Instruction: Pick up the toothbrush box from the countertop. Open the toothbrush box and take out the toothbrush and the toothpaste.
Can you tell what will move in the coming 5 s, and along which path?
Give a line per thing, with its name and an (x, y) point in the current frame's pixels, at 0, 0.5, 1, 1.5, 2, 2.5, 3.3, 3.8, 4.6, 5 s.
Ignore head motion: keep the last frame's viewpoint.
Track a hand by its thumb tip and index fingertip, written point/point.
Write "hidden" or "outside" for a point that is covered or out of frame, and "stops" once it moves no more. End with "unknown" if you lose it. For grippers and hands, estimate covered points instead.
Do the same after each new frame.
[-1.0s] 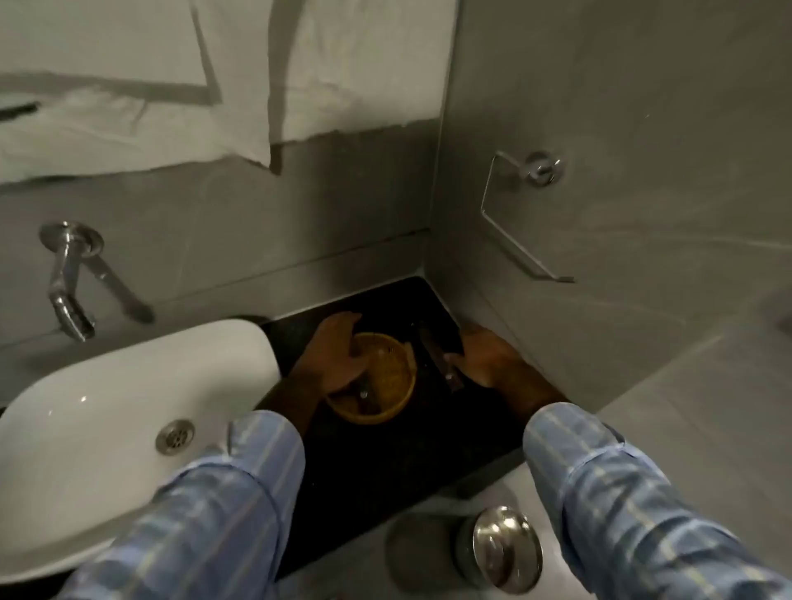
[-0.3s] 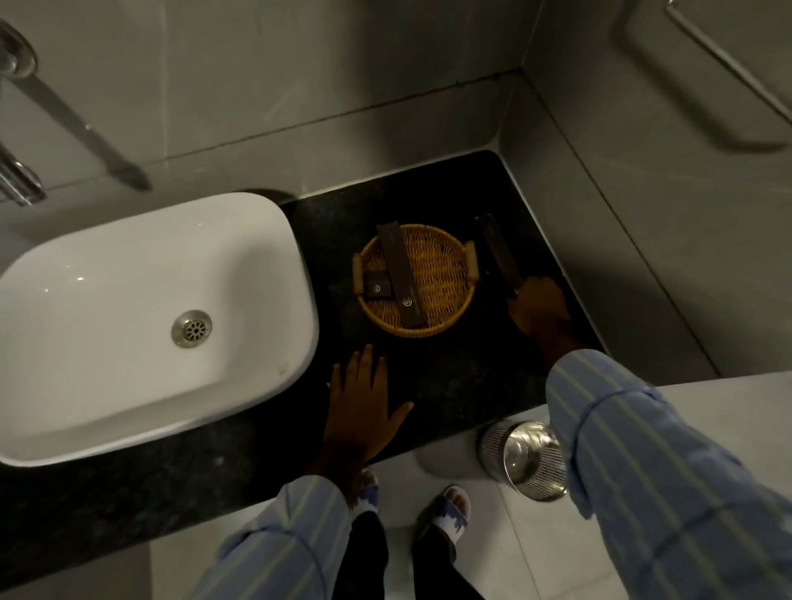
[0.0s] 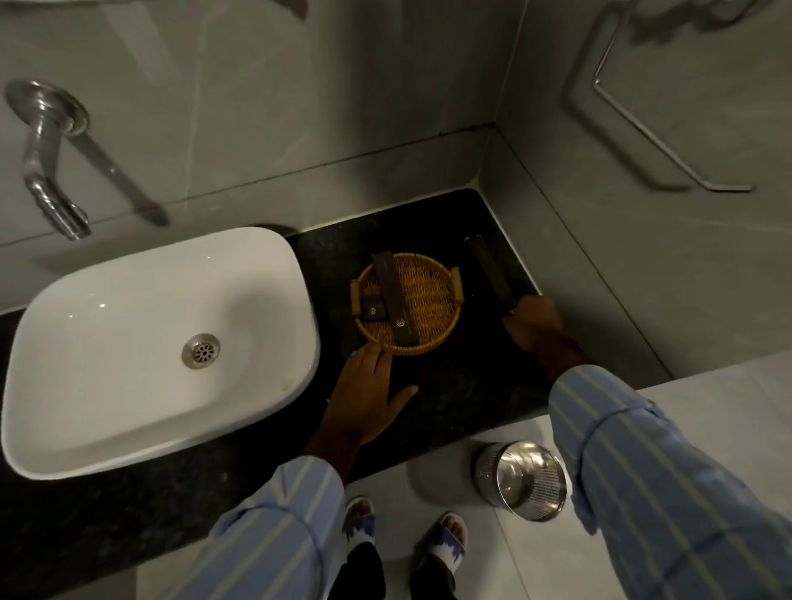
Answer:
long brown toothbrush box: (494, 275) (495, 206) (545, 93) (530, 74) (545, 77) (568, 40) outside outside (612, 8) (538, 245)
white toothbrush: hidden hidden hidden hidden hidden hidden (465, 108) (472, 122) (390, 81) (480, 238)
small red and blue toothpaste tube: hidden hidden hidden hidden hidden hidden (488, 68) (495, 72) (370, 79) (470, 233)
left hand: (415, 384)/(391, 351) (459, 134)/(431, 143) outside outside outside/(450, 25) (426, 57)/(440, 60) (477, 86)/(480, 82) (510, 94)/(494, 89) (365, 121)/(377, 121) (463, 251)/(465, 255)
right hand: (508, 318)/(521, 320) (529, 257)/(546, 234) (605, 189)/(612, 169) (596, 174)/(599, 153) (540, 47)/(517, 50) (566, 6)/(554, 9) outside outside outside (576, 273)/(559, 274)

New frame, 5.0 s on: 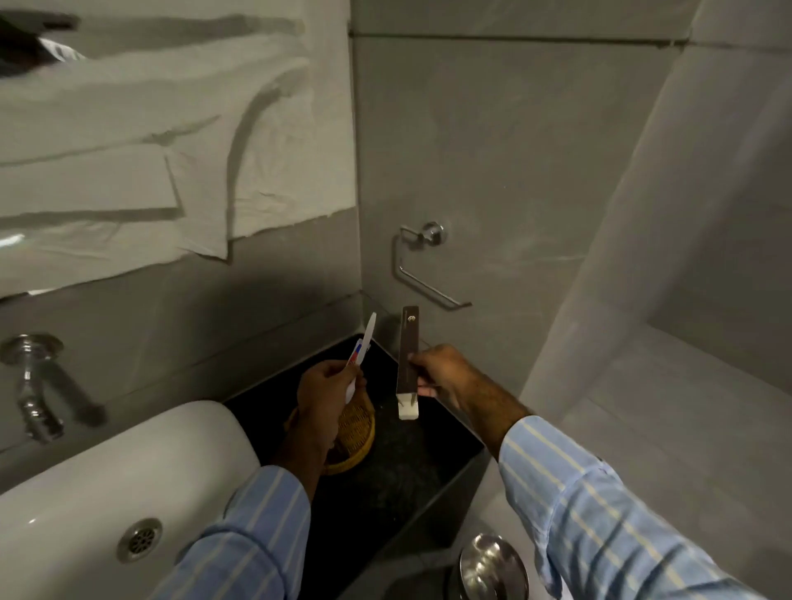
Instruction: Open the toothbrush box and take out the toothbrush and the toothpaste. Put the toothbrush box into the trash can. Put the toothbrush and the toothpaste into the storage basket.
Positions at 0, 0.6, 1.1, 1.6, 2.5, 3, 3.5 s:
long brown toothbrush box: (408, 355) (490, 531) (502, 586) (481, 590) (481, 590) hidden hidden
white toothbrush: (361, 355) (445, 481) (473, 514) (485, 501) (390, 406) (325, 373) (330, 389)
small red and blue toothpaste tube: (355, 354) (440, 477) (466, 512) (475, 498) (385, 386) (355, 373) (348, 389)
left hand: (354, 365)/(356, 367) (439, 492)/(439, 492) (466, 526)/(465, 523) (474, 509)/(471, 506) (379, 387)/(374, 378) (319, 352)/(314, 348) (327, 374)/(319, 370)
right hand: (413, 359)/(408, 362) (506, 518)/(500, 531) (523, 551)/(518, 557) (519, 507)/(520, 519) (385, 399)/(383, 393) (355, 370)/(353, 374) (352, 388)/(352, 391)

